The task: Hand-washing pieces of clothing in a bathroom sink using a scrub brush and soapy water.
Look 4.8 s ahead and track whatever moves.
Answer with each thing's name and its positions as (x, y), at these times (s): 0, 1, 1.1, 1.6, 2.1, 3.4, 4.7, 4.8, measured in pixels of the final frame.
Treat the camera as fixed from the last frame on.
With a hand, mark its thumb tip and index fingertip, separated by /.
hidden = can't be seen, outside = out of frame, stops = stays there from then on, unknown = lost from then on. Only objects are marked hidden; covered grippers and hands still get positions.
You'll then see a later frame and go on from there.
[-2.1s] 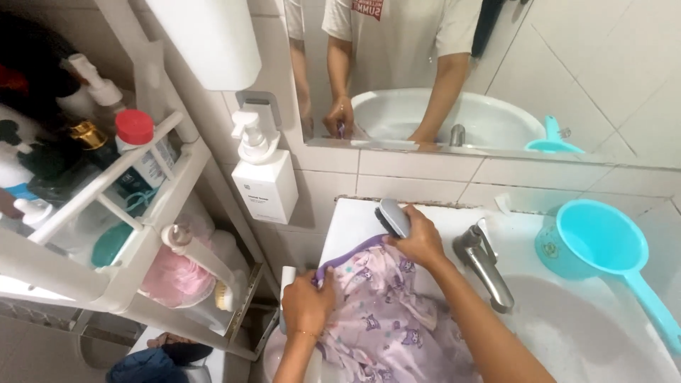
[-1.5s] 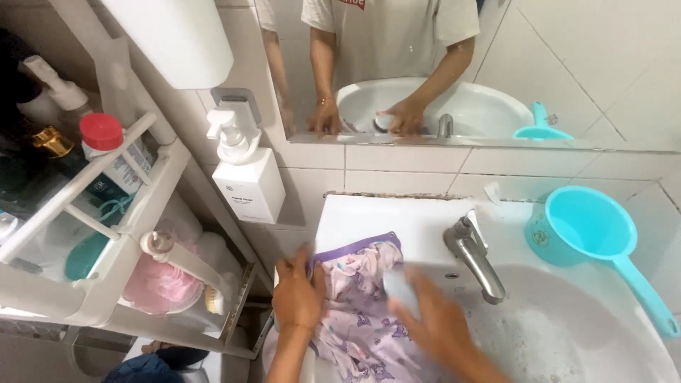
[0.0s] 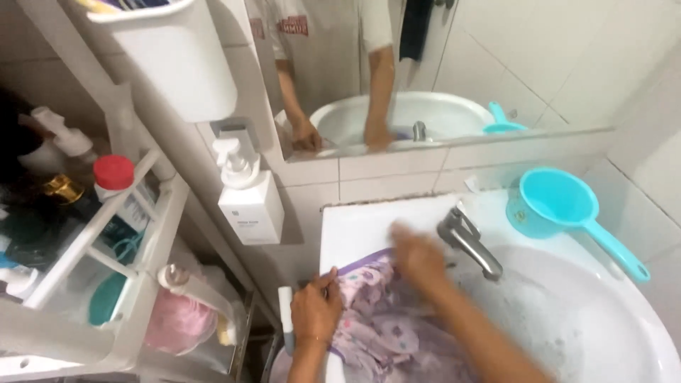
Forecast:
pink patterned garment with purple trim: (378, 319) (455, 340) (457, 340) (448, 328) (474, 309) (379, 306) (442, 326) (455, 324)
grey scrub brush with dark bristles: hidden (526, 295) (522, 295) (537, 281) (621, 212) (364, 218) (415, 347) (433, 356)
left hand: (333, 281)/(334, 276) (410, 333)/(401, 329) (415, 334)/(403, 326) (392, 323)/(387, 319) (360, 348)/(357, 346) (318, 358)/(310, 343) (376, 380)/(365, 351) (399, 374)/(376, 350)
right hand: (391, 247)/(391, 232) (526, 309)/(533, 294) (523, 308)/(527, 294) (525, 291)/(537, 280) (571, 231)/(582, 226) (344, 238)/(342, 235) (416, 368)/(416, 327) (433, 376)/(434, 337)

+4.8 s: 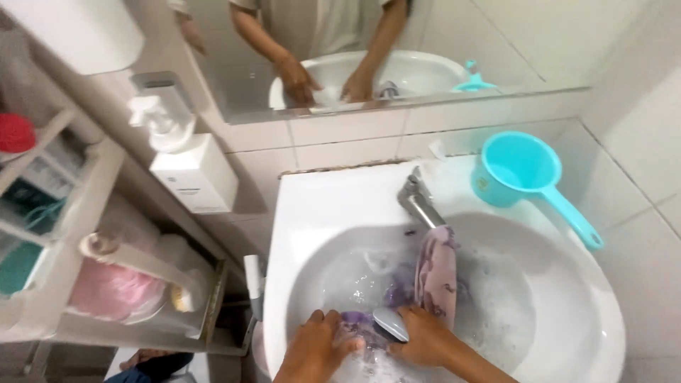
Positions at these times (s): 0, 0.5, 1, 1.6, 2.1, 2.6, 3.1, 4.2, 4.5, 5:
pink patterned garment with purple trim: (420, 298) (420, 304) (406, 317) (428, 353) (373, 342) (363, 304) (341, 283) (348, 250) (341, 259) (343, 279)
grey scrub brush with dark bristles: (396, 328) (485, 361) (440, 303) (435, 318) (406, 290) (427, 192) (322, 215) (288, 245) (289, 232) (346, 182)
left hand: (357, 346)/(338, 321) (466, 354)/(453, 336) (417, 360)/(401, 349) (397, 344)/(400, 333) (285, 337)/(287, 330) (263, 347)/(268, 327) (282, 267)/(265, 255) (302, 291)/(273, 277) (301, 294)/(269, 271) (303, 297)/(273, 279)
right hand: (393, 347)/(400, 310) (502, 382)/(493, 334) (458, 324)/(444, 289) (448, 357)/(421, 314) (415, 321)/(404, 274) (421, 217)/(425, 177) (300, 230)/(311, 200) (292, 222)/(289, 216) (284, 233)/(282, 220) (317, 204)/(317, 190)

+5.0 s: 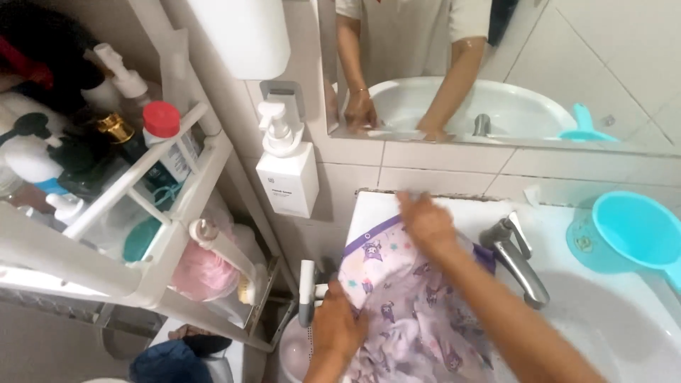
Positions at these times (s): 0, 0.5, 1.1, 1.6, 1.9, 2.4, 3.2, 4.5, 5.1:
pink patterned garment with purple trim: (410, 303) (415, 280) (400, 294) (449, 336) (436, 312) (475, 353) (496, 349) (426, 289) (409, 305)
grey scrub brush with dark bristles: (415, 202) (345, 259) (467, 331) (563, 331) (563, 331) (563, 331) hidden (550, 340) (422, 217)
left hand: (366, 313)/(337, 288) (367, 311)/(339, 285) (336, 300)/(329, 307) (444, 321)/(450, 319) (391, 262)/(391, 262) (434, 311)/(419, 307) (380, 304)/(368, 327) (361, 321)/(362, 309) (349, 340)/(341, 351)
right hand: (390, 220)/(391, 206) (380, 229)/(379, 226) (468, 344)/(468, 315) (442, 317)/(439, 279) (530, 355)/(545, 340) (541, 349)/(550, 350) (584, 316)/(602, 339) (555, 367)/(539, 318) (410, 244)/(410, 222)

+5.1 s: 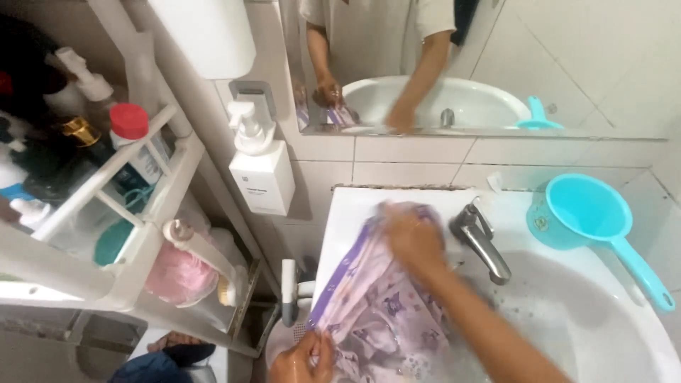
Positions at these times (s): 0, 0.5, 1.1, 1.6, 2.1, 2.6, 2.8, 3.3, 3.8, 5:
pink patterned garment with purple trim: (383, 298) (381, 289) (378, 340) (390, 330) (410, 342) (414, 339) (404, 323) (393, 310) (387, 314) (386, 317)
grey scrub brush with dark bristles: (392, 213) (349, 267) (397, 273) (425, 264) (463, 249) (406, 244) (428, 199) (361, 224) (379, 205) (386, 198)
left hand: (325, 336)/(319, 347) (318, 343)/(316, 351) (323, 349)/(312, 344) (331, 357)/(324, 327) (395, 298)/(396, 268) (385, 324)/(397, 294) (378, 298)/(378, 280) (339, 265)/(343, 254) stops
right hand: (381, 239)/(380, 218) (370, 247)/(368, 248) (402, 291)/(396, 265) (412, 286)/(415, 274) (417, 271)/(422, 256) (390, 282)/(389, 257) (398, 228)/(407, 216) (366, 234)/(370, 207) (369, 214)/(372, 195) (387, 206)/(392, 198)

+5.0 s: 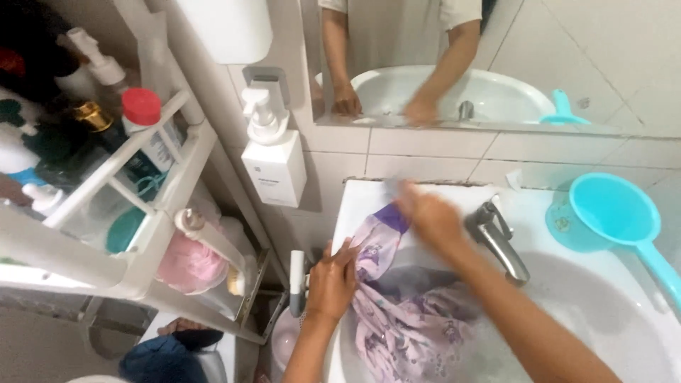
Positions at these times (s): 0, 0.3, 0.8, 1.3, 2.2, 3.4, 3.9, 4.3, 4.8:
pink patterned garment with purple trim: (402, 314) (400, 318) (409, 304) (407, 305) (421, 304) (433, 324) (496, 349) (520, 357) (520, 349)
grey scrub brush with dark bristles: (401, 191) (393, 201) (418, 189) (383, 208) (424, 182) (437, 206) stops
left hand: (351, 260)/(357, 249) (350, 260)/(356, 249) (355, 254)/(361, 245) (352, 258)/(356, 247) (370, 252)/(372, 231) (413, 288)/(403, 274) (520, 328)/(493, 285) (519, 305)/(496, 298) (537, 289)/(509, 257)
right hand: (403, 200)/(408, 191) (400, 198)/(412, 188) (402, 207)/(407, 189) (386, 212)/(384, 199) (410, 191)/(408, 166) (474, 307)/(478, 285) (514, 328)/(508, 299) (566, 321)/(552, 268) (537, 277)/(518, 232)

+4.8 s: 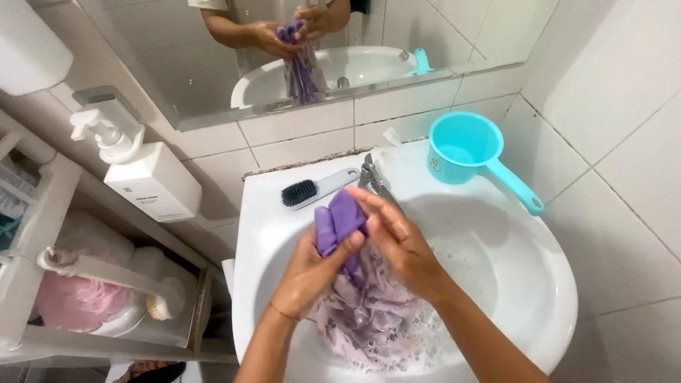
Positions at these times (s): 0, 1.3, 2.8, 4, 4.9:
pink patterned garment with purple trim: (362, 293) (364, 290) (364, 308) (373, 228) (360, 247)
left hand: (360, 239)/(353, 218) (356, 319)/(354, 271) (391, 269)/(384, 252) (349, 230)/(366, 221) (369, 275)/(366, 279)
right hand: (365, 229)/(353, 195) (379, 301)/(377, 281) (337, 248)/(343, 232) (346, 240)/(345, 226) (332, 213)/(326, 223)

